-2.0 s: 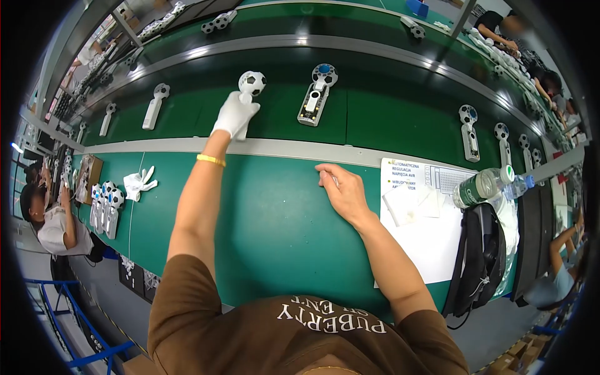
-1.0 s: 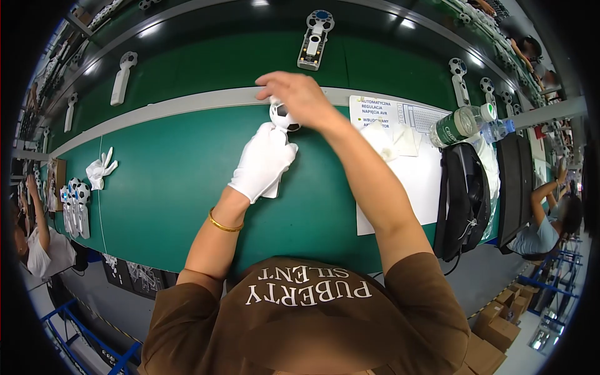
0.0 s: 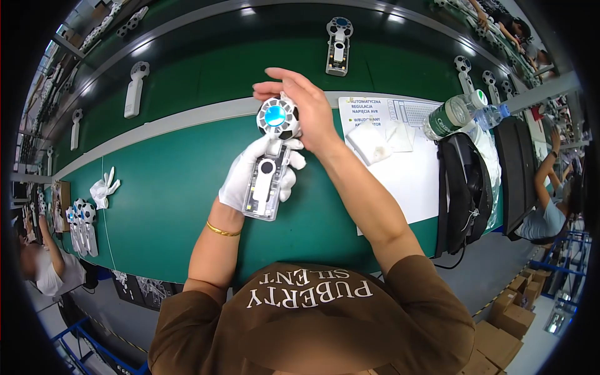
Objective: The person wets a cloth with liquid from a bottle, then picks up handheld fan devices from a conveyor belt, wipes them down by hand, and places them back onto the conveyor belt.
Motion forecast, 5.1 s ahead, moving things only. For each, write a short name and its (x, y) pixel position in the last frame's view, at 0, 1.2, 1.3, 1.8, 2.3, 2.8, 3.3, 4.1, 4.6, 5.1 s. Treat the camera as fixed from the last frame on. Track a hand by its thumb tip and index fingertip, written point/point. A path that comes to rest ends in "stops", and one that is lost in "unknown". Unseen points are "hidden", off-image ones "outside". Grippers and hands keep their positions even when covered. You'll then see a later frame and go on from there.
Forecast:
white soccer-ball handheld fan: (270, 159) (288, 154) (295, 151) (300, 82) (285, 53) (345, 40) stops
clear bottle with green label: (452, 115) (452, 115) (452, 115) (452, 115) (454, 117) (370, 156) (260, 210) (249, 208) (259, 211) (427, 98)
small crumpled white cloth: (284, 97) (326, 89) (305, 83) (424, 60) (388, 91) (349, 125) (313, 158) (308, 157) (315, 141) hidden
left hand: (268, 134)/(297, 144) (286, 130)/(305, 147) (296, 132)/(306, 144) (309, 80)/(304, 82) (280, 62)/(272, 50) (381, 165)/(377, 130) (276, 178)/(313, 209) (252, 175)/(294, 210) (250, 171)/(296, 205) (263, 56)/(250, 44)
right hand: (283, 83)/(266, 75) (332, 55)/(315, 48) (304, 69)/(290, 60) (433, 45)/(425, 36) (476, 76)/(475, 70) (447, 68)/(427, 53) (305, 125)/(286, 121) (306, 123)/(288, 117) (316, 108)/(298, 100) (464, 36)/(457, 23)

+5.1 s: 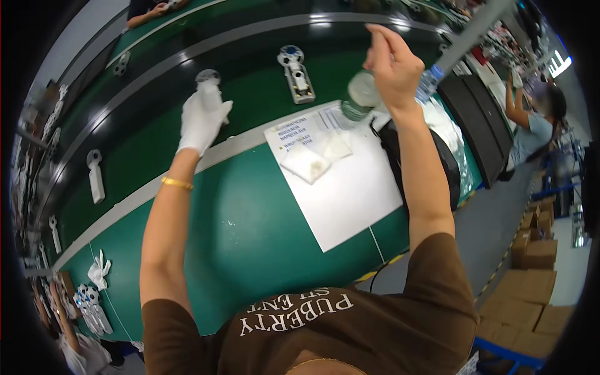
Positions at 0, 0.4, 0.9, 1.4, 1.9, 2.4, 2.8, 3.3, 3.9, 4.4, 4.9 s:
white soccer-ball handheld fan: (209, 92) (203, 96) (190, 196) (181, 215) (181, 219) (164, 224) (161, 215) (160, 216) (170, 215) (122, 148) (129, 143)
white soccer-ball handheld fan: (96, 175) (96, 175) (96, 175) (96, 175) (96, 175) (96, 175) (96, 175) (96, 175) (96, 175) (96, 175) (165, 110)
small crumpled white cloth: hidden hidden hidden (198, 157) (195, 171) (197, 163) (199, 157) (194, 155) (192, 158) (217, 188) (221, 178)
left hand: (230, 106)/(216, 98) (223, 99)/(200, 87) (234, 187)/(231, 177) (228, 211)/(220, 197) (225, 210)/(225, 198) (191, 190)/(212, 195) (187, 193)/(205, 200) (184, 192)/(205, 195) (184, 190)/(215, 195) (147, 137)/(140, 138) (198, 111)/(178, 104)
right hand: (374, 37)/(367, 30) (366, 44)/(360, 39) (230, 124)/(217, 112) (182, 150)/(178, 154) (179, 167)/(176, 175) (177, 163)/(169, 154) (186, 147)/(176, 153) (191, 142)/(181, 140) (187, 138)/(182, 134) (208, 159)/(201, 161) (212, 149)/(204, 153)

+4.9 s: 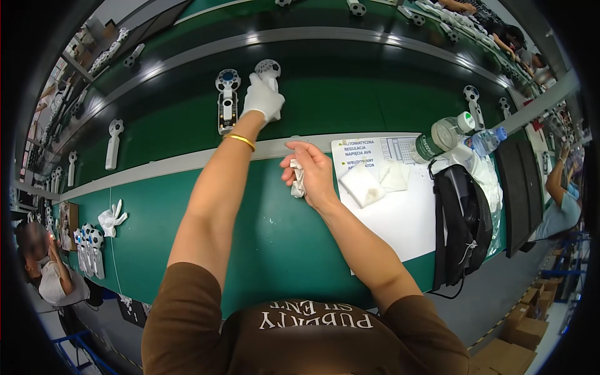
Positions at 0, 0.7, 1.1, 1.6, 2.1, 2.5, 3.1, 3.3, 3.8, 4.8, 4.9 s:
white soccer-ball handheld fan: (269, 88) (266, 203) (269, 202) (277, 217) (265, 224) (271, 216) (271, 222) (273, 214) (256, 162) (279, 98) (279, 98)
white soccer-ball handheld fan: (113, 143) (113, 143) (113, 143) (113, 143) (113, 143) (113, 143) (113, 143) (113, 143) (113, 143) (250, 184) (261, 206)
small crumpled white cloth: (297, 178) (264, 175) (275, 151) (274, 173) (279, 159) (283, 149) (294, 146) (288, 156) (321, 151) (303, 178) (311, 170)
left hand: (282, 97)/(260, 83) (289, 204)/(279, 192) (287, 208)/(279, 198) (296, 218)/(294, 204) (259, 184)/(292, 201) (259, 184)/(293, 205) (256, 185)/(298, 203) (256, 181)/(294, 199) (271, 146)/(275, 150) (270, 180)/(266, 175) (282, 203)/(275, 196)
right hand: (298, 146)/(286, 146) (268, 156)/(259, 147) (266, 141)/(256, 139) (259, 170)/(252, 173) (269, 154)/(258, 138) (280, 135)/(263, 135) (295, 128)/(281, 124) (289, 135)/(275, 124) (324, 123)/(315, 118) (300, 146)/(290, 143) (309, 137)/(299, 131)

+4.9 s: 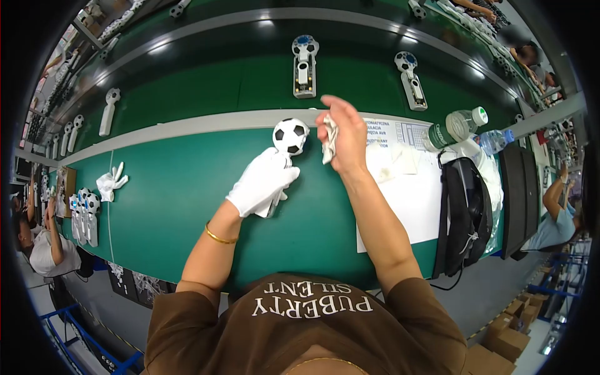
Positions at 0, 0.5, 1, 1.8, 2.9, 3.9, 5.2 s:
white soccer-ball handheld fan: (280, 165) (288, 174) (288, 182) (293, 193) (297, 183) (279, 71) (284, 166)
small crumpled white cloth: (329, 139) (282, 140) hidden hidden (324, 129) (293, 160) hidden
left hand: (296, 170)/(288, 163) (301, 179)/(292, 175) (301, 182)/(294, 174) (280, 157)/(312, 177) (274, 150)/(312, 171) (285, 69)/(274, 61) (281, 178)/(271, 169)
right hand: (331, 106)/(321, 100) (279, 129)/(272, 125) (279, 148)/(273, 140) (293, 125)/(284, 112) (329, 97)/(313, 88) (293, 128)/(283, 126) (371, 169)/(381, 148)

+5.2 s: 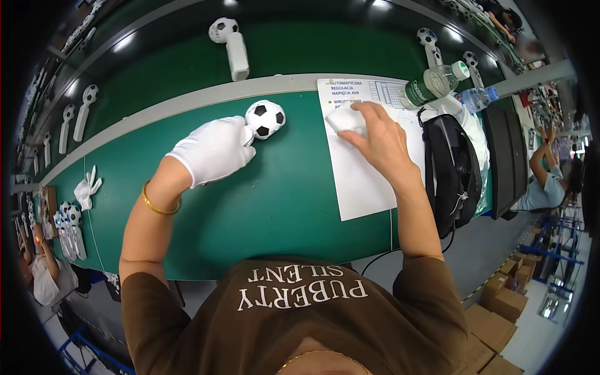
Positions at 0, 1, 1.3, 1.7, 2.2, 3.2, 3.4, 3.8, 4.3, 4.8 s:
white soccer-ball handheld fan: (244, 136) (226, 141) (231, 136) (226, 139) (231, 139) (231, 145) (231, 145) (232, 145) (233, 131) (239, 136)
white stained sponge pad: (345, 119) (293, 99) (280, 110) (289, 99) (283, 87) (269, 95) (269, 105) (269, 104) (356, 114) (364, 115)
left hand: (248, 150)/(237, 142) (242, 148)/(233, 153) (242, 148)/(235, 151) (242, 148)/(235, 153) (240, 148)/(234, 153) (239, 149)/(236, 154) (241, 149)/(236, 153) (242, 148)/(236, 152) (248, 143)/(239, 141) (271, 158)/(264, 144)
right hand: (346, 130)/(355, 108) (304, 120)/(288, 110) (293, 128)/(273, 120) (300, 120)/(282, 107) (298, 106)/(286, 98) (287, 114)/(275, 107) (288, 125)/(276, 117) (290, 121)/(275, 114) (361, 126)/(359, 102) (251, 125)/(233, 118)

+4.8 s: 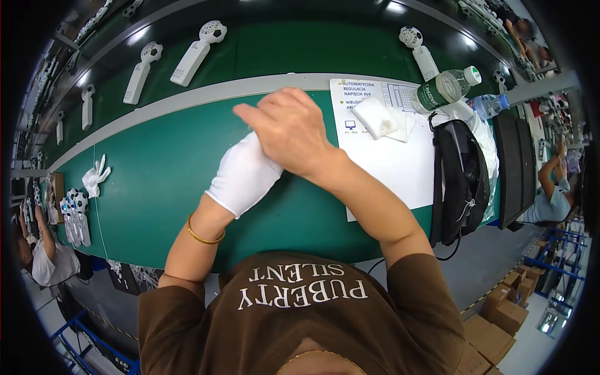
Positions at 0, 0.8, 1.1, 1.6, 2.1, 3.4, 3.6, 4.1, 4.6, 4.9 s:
white soccer-ball handheld fan: (250, 130) (264, 144) (280, 137) (286, 72) (381, 23) stops
white soccer-ball handheld fan: (198, 53) (198, 53) (198, 53) (198, 53) (286, 29) (266, 148) (260, 148) (258, 144) (239, 41) (247, 32)
small crumpled white cloth: hidden (257, 95) (258, 86) (321, 111) (314, 98) (265, 90) (268, 87) (277, 81) hidden hidden
left hand: (281, 154)/(275, 140) (251, 121)/(290, 141) (247, 123)/(288, 145) (291, 72)/(299, 77) (300, 38)/(292, 14) (276, 143)/(287, 141) (253, 121)/(290, 140) (245, 115)/(288, 140) (247, 37)/(239, 34) (311, 38)/(294, 10)
right hand: (263, 121)/(246, 113) (271, 80)/(260, 57) (262, 67)/(244, 61) (322, 77)/(312, 79) (299, 89)/(298, 91) (251, 76)/(234, 84) (268, 64)/(248, 61) (273, 64)/(256, 64) (298, 88)/(290, 87) (296, 87)/(289, 88)

